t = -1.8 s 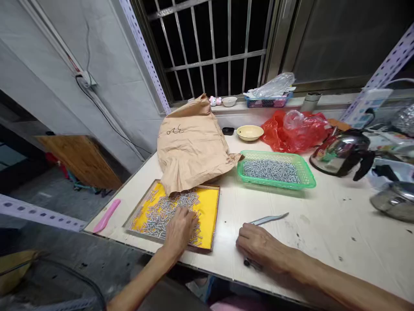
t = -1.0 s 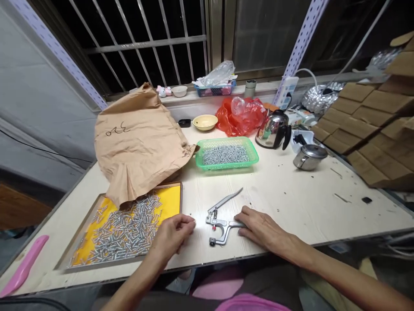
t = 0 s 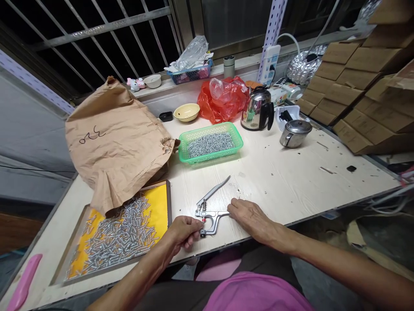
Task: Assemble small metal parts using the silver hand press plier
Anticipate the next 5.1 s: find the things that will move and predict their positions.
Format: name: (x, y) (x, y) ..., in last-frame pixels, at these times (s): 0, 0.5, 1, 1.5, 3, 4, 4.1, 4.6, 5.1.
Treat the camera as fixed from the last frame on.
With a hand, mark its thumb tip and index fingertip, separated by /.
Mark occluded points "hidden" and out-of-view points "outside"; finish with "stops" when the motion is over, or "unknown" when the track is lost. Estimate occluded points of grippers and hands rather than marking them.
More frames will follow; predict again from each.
silver hand press plier: (214, 213) (214, 213) (215, 213) (215, 209) (209, 218) (202, 226) (202, 226) (211, 216) (211, 213)
left hand: (209, 222)/(202, 230) (209, 224)/(202, 232) (211, 224)/(204, 232) (208, 217)/(207, 215) (238, 234)/(241, 220) (146, 218)/(148, 222) (145, 217)/(149, 220) (198, 225)/(196, 231) (208, 225)/(200, 235)
right hand: (236, 214)/(232, 218) (237, 216)/(232, 219) (230, 221)/(217, 186) (228, 214)/(225, 200) (224, 187)/(225, 186) (185, 167)/(183, 168) (197, 161)/(191, 156) (227, 217)/(228, 219) (228, 213)/(227, 215)

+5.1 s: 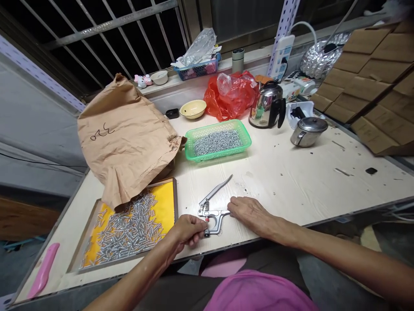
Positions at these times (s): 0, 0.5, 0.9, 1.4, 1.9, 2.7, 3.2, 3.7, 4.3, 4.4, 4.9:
silver hand press plier: (217, 212) (217, 212) (217, 211) (222, 207) (226, 202) (213, 212) (209, 211) (209, 211) (207, 218) (205, 219) (214, 218)
left hand: (214, 224)/(206, 232) (214, 224)/(205, 232) (214, 225)/(204, 234) (224, 216)/(223, 198) (228, 208)/(226, 198) (239, 228)/(239, 213) (217, 258)/(223, 256) (151, 217)/(153, 218) (153, 214)/(156, 214) (154, 214)/(157, 214) (183, 224)/(186, 225)
right hand: (234, 212)/(233, 214) (234, 221)/(221, 189) (231, 218)/(221, 189) (230, 215)/(224, 196) (234, 209)/(231, 196) (227, 190)/(227, 189) (203, 238)/(205, 238) unknown

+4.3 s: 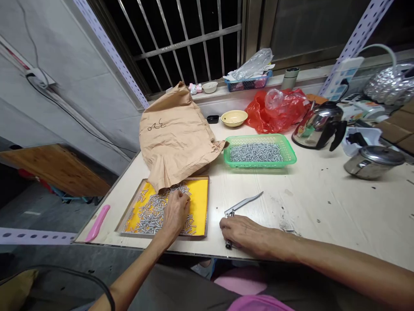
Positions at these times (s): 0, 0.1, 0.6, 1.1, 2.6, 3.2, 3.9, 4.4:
silver hand press plier: (239, 219) (239, 220) (244, 223) (257, 216) (263, 213) stops
small metal pin: hidden hidden (221, 216) (220, 217) (222, 219) (253, 215) (252, 219) (252, 222)
left hand: (189, 201)/(190, 202) (191, 201)/(192, 202) (219, 218)/(220, 219) (220, 218)/(218, 218) (226, 218)/(221, 219) (259, 214)/(249, 221) (258, 217)/(248, 224) (259, 220)/(247, 227)
right hand: (233, 239)/(231, 245) (232, 236)/(228, 237) (256, 226)/(258, 229) (270, 215)/(271, 219) (246, 195)/(240, 197) (279, 210)/(274, 204) (289, 216)/(280, 216) (280, 224)/(267, 188)

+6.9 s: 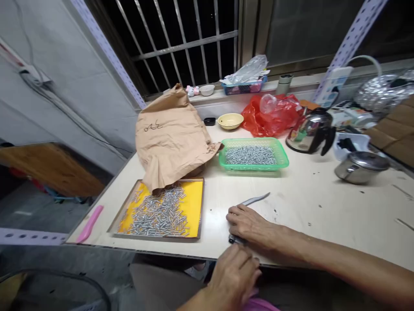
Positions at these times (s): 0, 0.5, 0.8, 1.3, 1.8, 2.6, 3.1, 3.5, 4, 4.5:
silver hand press plier: (245, 218) (245, 218) (245, 218) (246, 221) (249, 220) (248, 218) (251, 213) (256, 211) (258, 208) (244, 215)
left hand: (254, 266)/(260, 261) (180, 211)/(181, 215) (181, 210)/(183, 216) (239, 223)/(233, 226) (242, 227)/(231, 232) (242, 228)/(230, 231) (244, 223)/(245, 212) (253, 220)/(253, 200) (255, 212)/(253, 211) (271, 243)/(275, 229)
right hand: (235, 235)/(238, 236) (234, 171)/(232, 172) (250, 191)/(249, 191) (269, 231)/(266, 233) (270, 230)/(267, 233) (260, 232)/(251, 195) (257, 223)/(249, 199) (264, 224)/(262, 206) (259, 214)/(263, 211) (262, 195)/(262, 197)

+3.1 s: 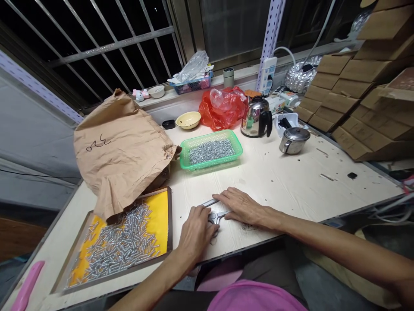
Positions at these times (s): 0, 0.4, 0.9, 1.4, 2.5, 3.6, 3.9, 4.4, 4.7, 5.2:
silver hand press plier: (216, 213) (221, 209) (222, 205) (211, 216) (203, 228) (212, 219) stops
left hand: (213, 224)/(213, 213) (222, 217)/(219, 197) (222, 209)/(221, 209) (239, 234)/(241, 220) (143, 226)/(147, 231) (202, 223)/(200, 233) (201, 225)/(199, 235) stops
right hand: (226, 219)/(214, 198) (231, 218)/(227, 201) (227, 209)/(230, 206) (226, 190)/(228, 191) (191, 172)/(187, 169) (233, 222)/(232, 224) (233, 222)/(232, 225) (226, 225)/(216, 191) (225, 222)/(217, 197) (226, 222)/(221, 204)

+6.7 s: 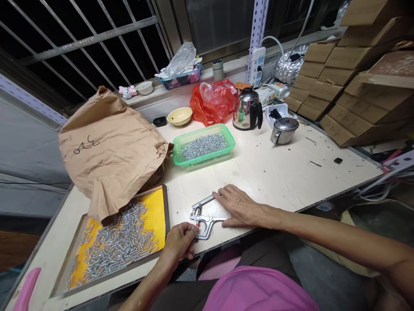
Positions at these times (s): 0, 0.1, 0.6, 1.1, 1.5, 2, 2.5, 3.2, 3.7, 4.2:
silver hand press plier: (208, 218) (207, 218) (208, 217) (217, 210) (217, 203) (205, 209) (203, 219) (196, 225) (201, 220) (204, 214)
small metal pin: hidden hidden hidden hidden hidden hidden hidden hidden (156, 232) (196, 225)
left hand: (201, 226)/(197, 235) (202, 226)/(197, 235) (200, 224)/(197, 220) (218, 218)/(218, 199) (219, 204)/(216, 206) (223, 219)/(225, 206) (237, 239)/(235, 226) (140, 242)/(149, 239) (157, 233)/(158, 237) (196, 222)/(195, 229)
right hand: (224, 227)/(214, 196) (224, 225)/(214, 197) (222, 221)/(213, 203) (226, 219)/(222, 202) (220, 203)/(223, 202) (222, 195)/(221, 193) (195, 222)/(198, 223) (182, 172)/(180, 171) (215, 214)/(212, 213) (224, 214)/(223, 217)

